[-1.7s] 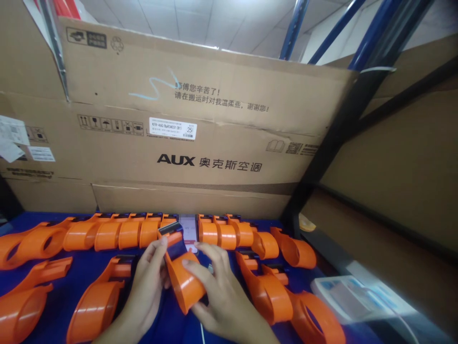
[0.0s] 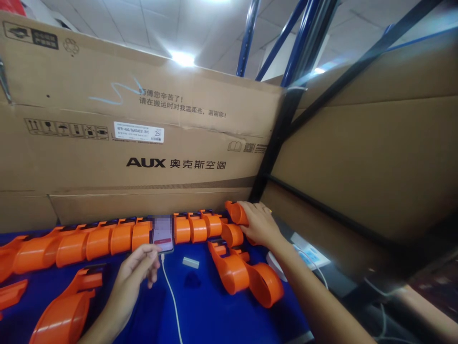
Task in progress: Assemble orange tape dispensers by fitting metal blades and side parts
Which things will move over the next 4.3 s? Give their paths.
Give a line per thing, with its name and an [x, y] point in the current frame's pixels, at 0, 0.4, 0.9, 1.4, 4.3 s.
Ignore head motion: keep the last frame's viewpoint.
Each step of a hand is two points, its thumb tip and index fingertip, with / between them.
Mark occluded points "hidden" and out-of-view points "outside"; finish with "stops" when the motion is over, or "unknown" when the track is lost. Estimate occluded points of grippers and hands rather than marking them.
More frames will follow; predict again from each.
orange tape dispenser: [238, 213] [242, 215] [239, 223] [241, 225] [242, 225]
orange tape dispenser: [10, 294] [10, 294] [10, 294] [10, 294] [135, 300]
left hand: [155, 250]/[159, 250] [157, 251]/[161, 251] [157, 251]/[162, 252] [161, 253]/[165, 253] [121, 330]/outside
right hand: [242, 222]/[237, 204] [246, 224]/[242, 204] [243, 233]/[235, 213] [248, 235]/[234, 211] [172, 241]/[164, 247]

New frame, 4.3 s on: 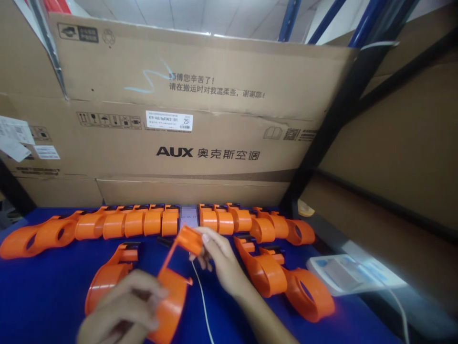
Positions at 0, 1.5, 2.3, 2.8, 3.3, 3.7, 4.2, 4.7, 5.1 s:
orange tape dispenser: [172, 289] [181, 261] [179, 264] [179, 264] [177, 263] [176, 262] [175, 260] [177, 261] [180, 258]
small metal blade: hidden hidden [205, 263] [203, 256] [203, 234] [205, 232] [204, 234] [202, 234] [199, 227]
left hand: [155, 308]/[158, 328] [188, 250]/[189, 242] [184, 243]/[184, 247] [184, 243]/[183, 246] [183, 240]/[183, 242] [182, 239]/[181, 241] [184, 238]/[182, 243] [187, 239]/[186, 246] [181, 237]/[180, 240]
right hand: [201, 232]/[193, 237] [213, 255]/[213, 255] [213, 252]/[212, 257] [212, 246]/[209, 251] [209, 233]/[206, 230] [212, 229]/[206, 226] [210, 229]/[204, 229] stops

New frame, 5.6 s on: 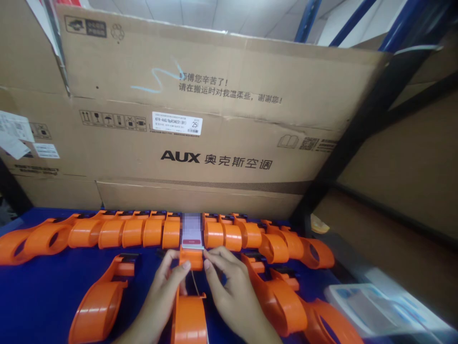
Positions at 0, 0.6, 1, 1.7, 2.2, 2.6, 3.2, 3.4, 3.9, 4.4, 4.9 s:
orange tape dispenser: [189, 306] [171, 305] [176, 311] [183, 314] [185, 310] [189, 311] [187, 313] [186, 313] [182, 308] [183, 312] [183, 313]
small metal blade: [192, 248] [180, 242] [185, 250] [193, 254] [193, 250] hidden hidden hidden hidden hidden hidden
black blade cover: hidden hidden hidden hidden [212, 238] [193, 256] [193, 260] [193, 259] [186, 251] stops
left hand: [188, 258]/[188, 261] [175, 252]/[176, 263] [178, 261]/[180, 272] [184, 266]/[189, 272] [186, 259]/[189, 264] [191, 265]/[190, 264] [194, 270]/[193, 261] [194, 270]/[193, 260] [188, 264]/[185, 256] [187, 267]/[187, 257] [190, 266]/[188, 259]
right hand: [205, 258]/[194, 258] [198, 265]/[186, 263] [175, 289]/[171, 283] unknown

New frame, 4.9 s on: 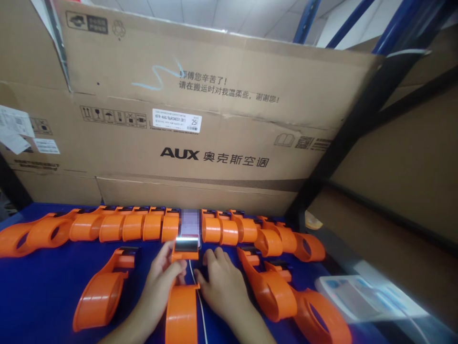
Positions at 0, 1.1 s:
right hand: [202, 267]/[205, 263] [208, 267]/[201, 254]

